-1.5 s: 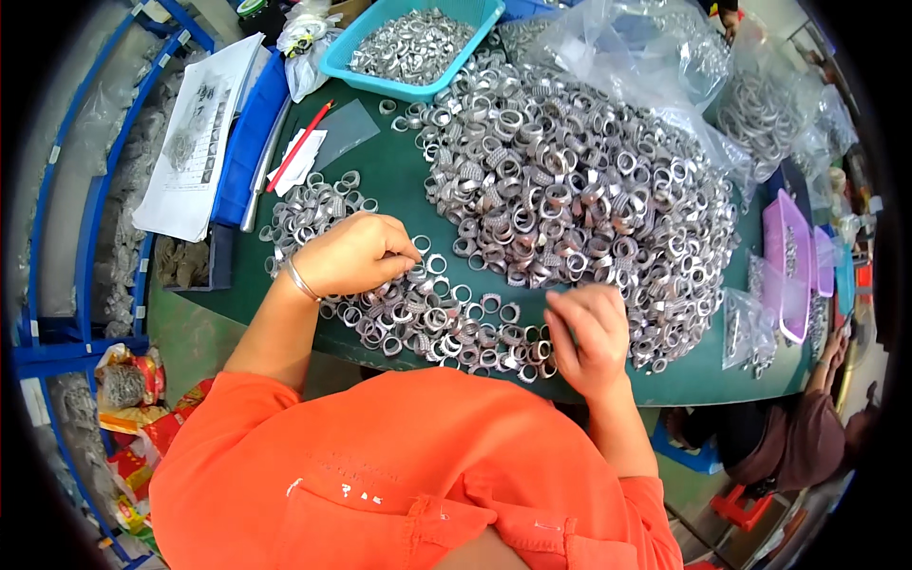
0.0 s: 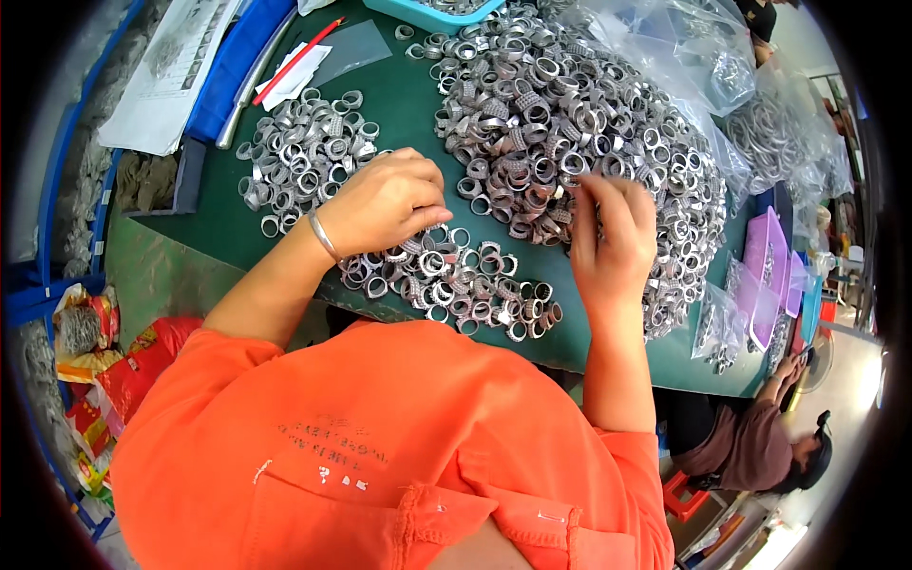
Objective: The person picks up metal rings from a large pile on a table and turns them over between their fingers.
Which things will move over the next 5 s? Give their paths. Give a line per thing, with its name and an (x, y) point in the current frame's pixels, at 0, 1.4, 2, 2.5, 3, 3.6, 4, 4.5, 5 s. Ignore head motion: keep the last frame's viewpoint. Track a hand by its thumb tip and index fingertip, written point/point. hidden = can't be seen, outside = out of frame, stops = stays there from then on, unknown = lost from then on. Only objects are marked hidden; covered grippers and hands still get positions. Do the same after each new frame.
studded silver ring: hidden (577, 214) (576, 257) hidden hidden hidden hidden hidden hidden
studded silver ring: hidden hidden hidden hidden (610, 226) (596, 261) (518, 285) hidden hidden
right hand: (579, 195)/(583, 180) (577, 226)/(584, 220) (579, 252)/(577, 237) (531, 272)/(527, 254) (610, 222)/(613, 210) (599, 253)/(590, 235) (524, 279)/(517, 260) (582, 222)/(588, 203) (533, 281)/(526, 256)

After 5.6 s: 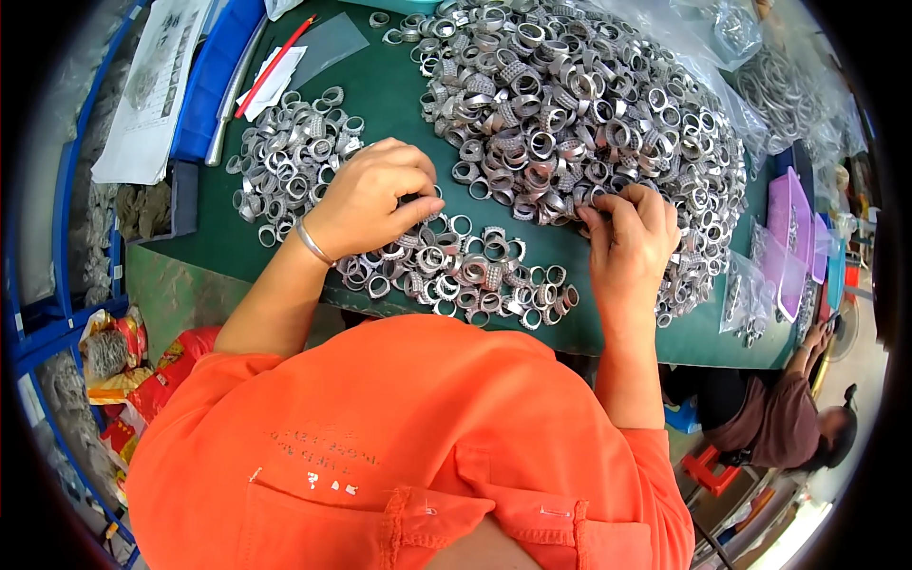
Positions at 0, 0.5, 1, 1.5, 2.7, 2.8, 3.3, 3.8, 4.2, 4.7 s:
studded silver ring: hidden hidden hidden hidden (653, 214) (657, 219) (599, 283) stops
studded silver ring: hidden hidden hidden hidden hidden hidden hidden hidden (630, 261) (579, 296)
right hand: (593, 213)/(603, 199) (582, 251)/(576, 241) (556, 268)/(557, 259) (607, 235)/(612, 220) (645, 224)/(658, 213) (649, 227)/(663, 218) (595, 285)/(599, 272) (633, 243)/(639, 234) (622, 274)/(627, 267) (584, 300)/(591, 294)

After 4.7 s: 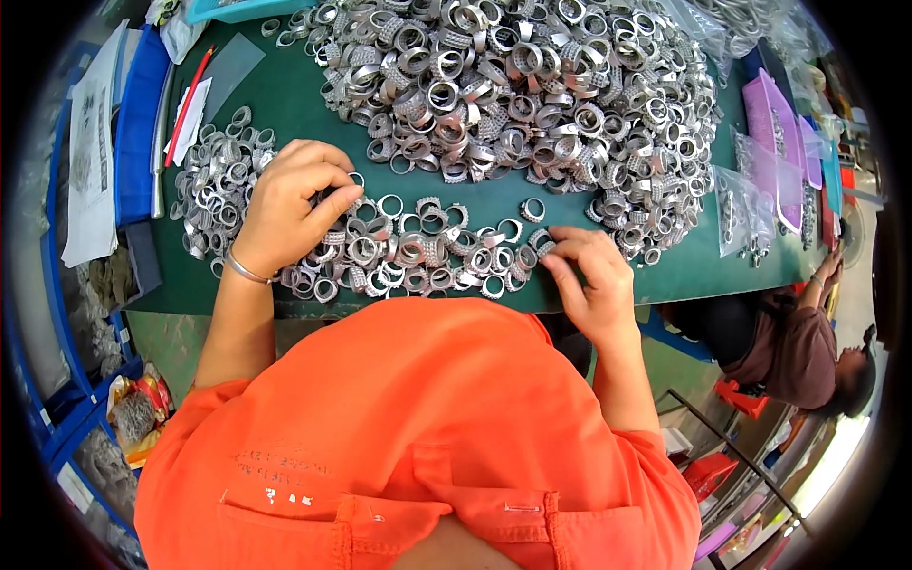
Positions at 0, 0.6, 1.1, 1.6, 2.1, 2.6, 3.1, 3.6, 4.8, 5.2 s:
studded silver ring: (532, 209) (547, 229) (522, 259) hidden hidden hidden hidden hidden hidden hidden
studded silver ring: hidden hidden hidden (616, 161) (586, 210) hidden hidden hidden hidden hidden
studded silver ring: hidden hidden hidden hidden hidden (566, 152) (581, 196) (493, 241) hidden hidden
right hand: (555, 253)/(559, 245) (547, 241)/(545, 232) (538, 256)/(542, 248) (626, 161)/(626, 146) (585, 206)/(578, 189) (584, 164)/(574, 141) (574, 192)/(570, 177) (506, 241)/(504, 230) (525, 241)/(524, 236) (559, 214)/(560, 209)

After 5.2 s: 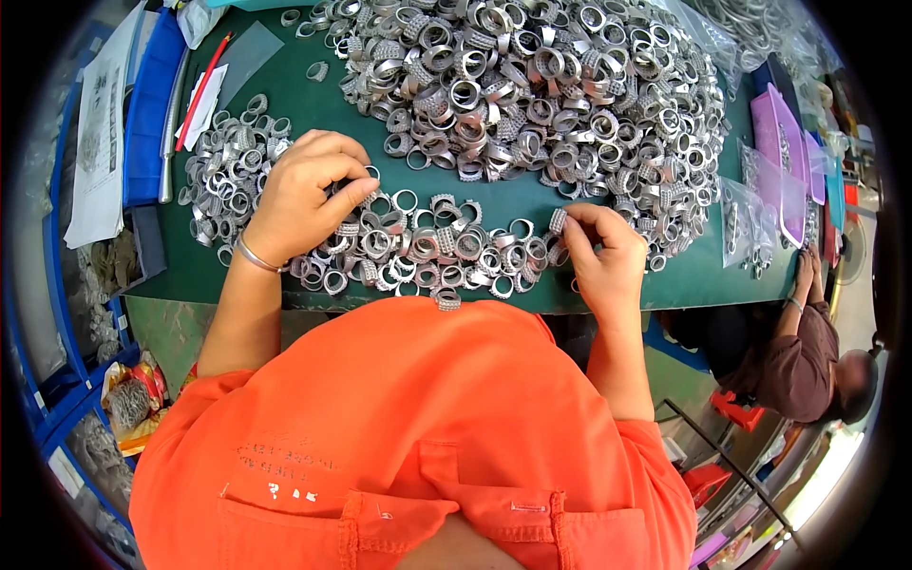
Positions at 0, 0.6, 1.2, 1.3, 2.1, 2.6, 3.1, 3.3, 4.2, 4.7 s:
studded silver ring: hidden hidden (582, 267) (581, 265) (589, 239) (612, 242) hidden hidden hidden hidden
right hand: (568, 217)/(570, 211) (571, 241)/(572, 225) (582, 265)/(595, 251) (581, 265)/(597, 250) (593, 239)/(585, 215) (623, 237)/(627, 221) (767, 233)/(765, 228) (778, 222)/(779, 217) (494, 212)/(499, 210) (517, 228)/(520, 220)

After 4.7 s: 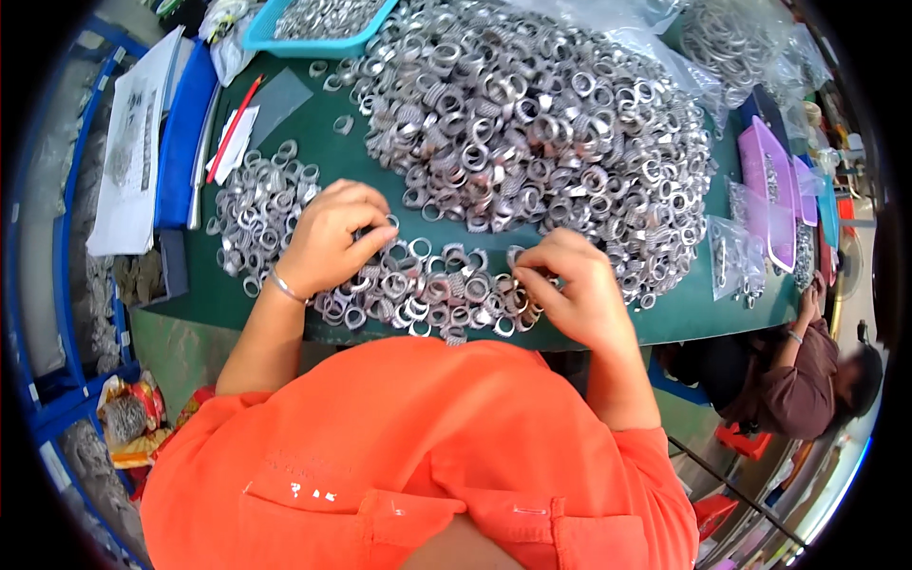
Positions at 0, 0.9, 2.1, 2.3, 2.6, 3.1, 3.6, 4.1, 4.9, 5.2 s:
left hand: (388, 232)/(379, 230) (389, 231)/(381, 227) (343, 137)/(318, 156) (348, 147)/(328, 163) (332, 185)/(337, 170) (337, 299)/(302, 231) (326, 248)/(289, 229) (330, 241)/(296, 219) (199, 355)/(203, 342) (377, 464)/(367, 444)
right hand: (520, 274)/(523, 267) (557, 273)/(561, 269) (512, 245)/(515, 248) (515, 247)/(519, 252) (526, 254)/(531, 257) (495, 320)/(500, 279) (512, 334)/(502, 303) (505, 319)/(499, 288) (426, 344)/(397, 344) (490, 341)/(498, 317)

